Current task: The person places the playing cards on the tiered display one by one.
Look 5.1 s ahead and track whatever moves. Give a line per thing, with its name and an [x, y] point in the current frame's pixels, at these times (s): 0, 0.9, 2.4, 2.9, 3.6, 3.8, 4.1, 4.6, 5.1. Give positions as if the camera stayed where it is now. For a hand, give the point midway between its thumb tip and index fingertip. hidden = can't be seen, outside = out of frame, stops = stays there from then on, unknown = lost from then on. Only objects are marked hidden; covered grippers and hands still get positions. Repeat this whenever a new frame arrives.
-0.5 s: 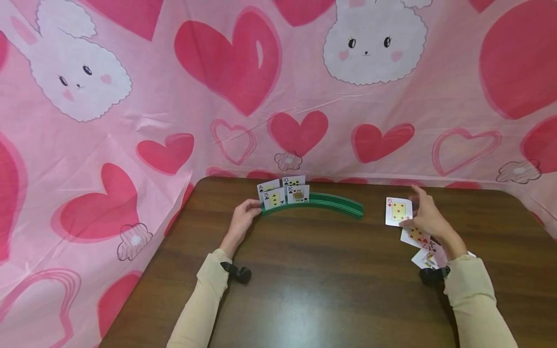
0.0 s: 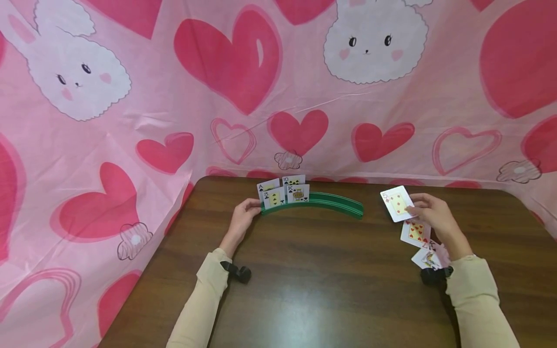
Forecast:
five of diamonds card: [398, 204] [411, 189] [394, 165] [378, 164] [357, 165] [349, 167] [340, 170] [329, 177] [324, 180]
right hand: [410, 203] [424, 188] [415, 161] [398, 159] [374, 158] [367, 159] [356, 163] [343, 170] [338, 175]

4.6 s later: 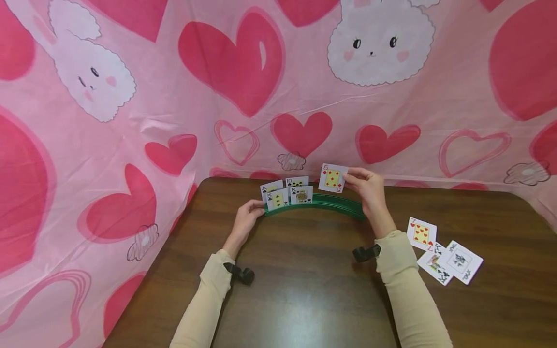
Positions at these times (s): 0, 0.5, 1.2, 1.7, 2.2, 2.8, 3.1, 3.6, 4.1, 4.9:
five of diamonds card: [332, 179] [328, 182] [326, 185] stops
right hand: [347, 172] [342, 177] [337, 179] [336, 179] [334, 182] [333, 182] [333, 181] [355, 183] [398, 196] [420, 210]

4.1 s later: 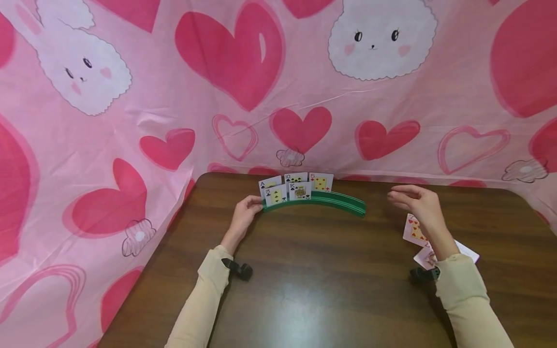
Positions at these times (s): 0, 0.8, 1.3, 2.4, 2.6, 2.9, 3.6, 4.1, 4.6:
seven of hearts card: [415, 230] [415, 230] [415, 230] [418, 230] [419, 229] [421, 225] [424, 214] [422, 204] [408, 189]
right hand: [397, 192] [418, 207] [427, 210] [425, 227] [427, 223] [429, 215] [439, 209] [438, 200] [427, 183]

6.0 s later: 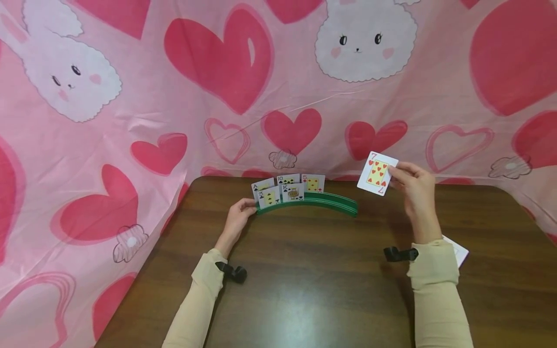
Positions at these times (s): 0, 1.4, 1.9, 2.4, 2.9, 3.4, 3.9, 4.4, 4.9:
seven of hearts card: [378, 174] [339, 181] [329, 185] [322, 189] [319, 191] stops
right hand: [395, 165] [353, 170] [339, 177] [333, 183] [329, 186] [327, 186] stops

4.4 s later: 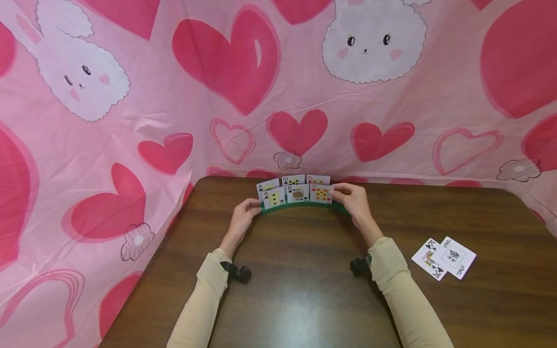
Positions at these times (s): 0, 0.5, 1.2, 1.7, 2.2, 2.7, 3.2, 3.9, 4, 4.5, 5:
joker card: [455, 257] [455, 257] [455, 257] [455, 257] [455, 257] [455, 257] [455, 262] [450, 261] [445, 263] [434, 259] [435, 255]
right hand: [331, 189] [331, 190] [332, 190] [352, 183] [401, 192] [429, 215] [432, 239] [430, 247] [432, 244] [427, 253] [430, 247]

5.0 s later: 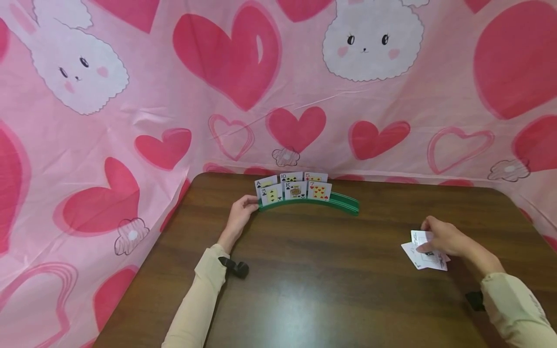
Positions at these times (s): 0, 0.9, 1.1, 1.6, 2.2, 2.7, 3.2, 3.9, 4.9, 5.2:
joker card: [429, 250] [420, 227] [419, 222] [407, 213] [409, 205] [397, 197] [396, 193] [380, 181] [367, 177] [360, 178]
right hand: [424, 243] [426, 222] [427, 217] [417, 206] [415, 196] [403, 186] [403, 181] [391, 169] [378, 167] [372, 169]

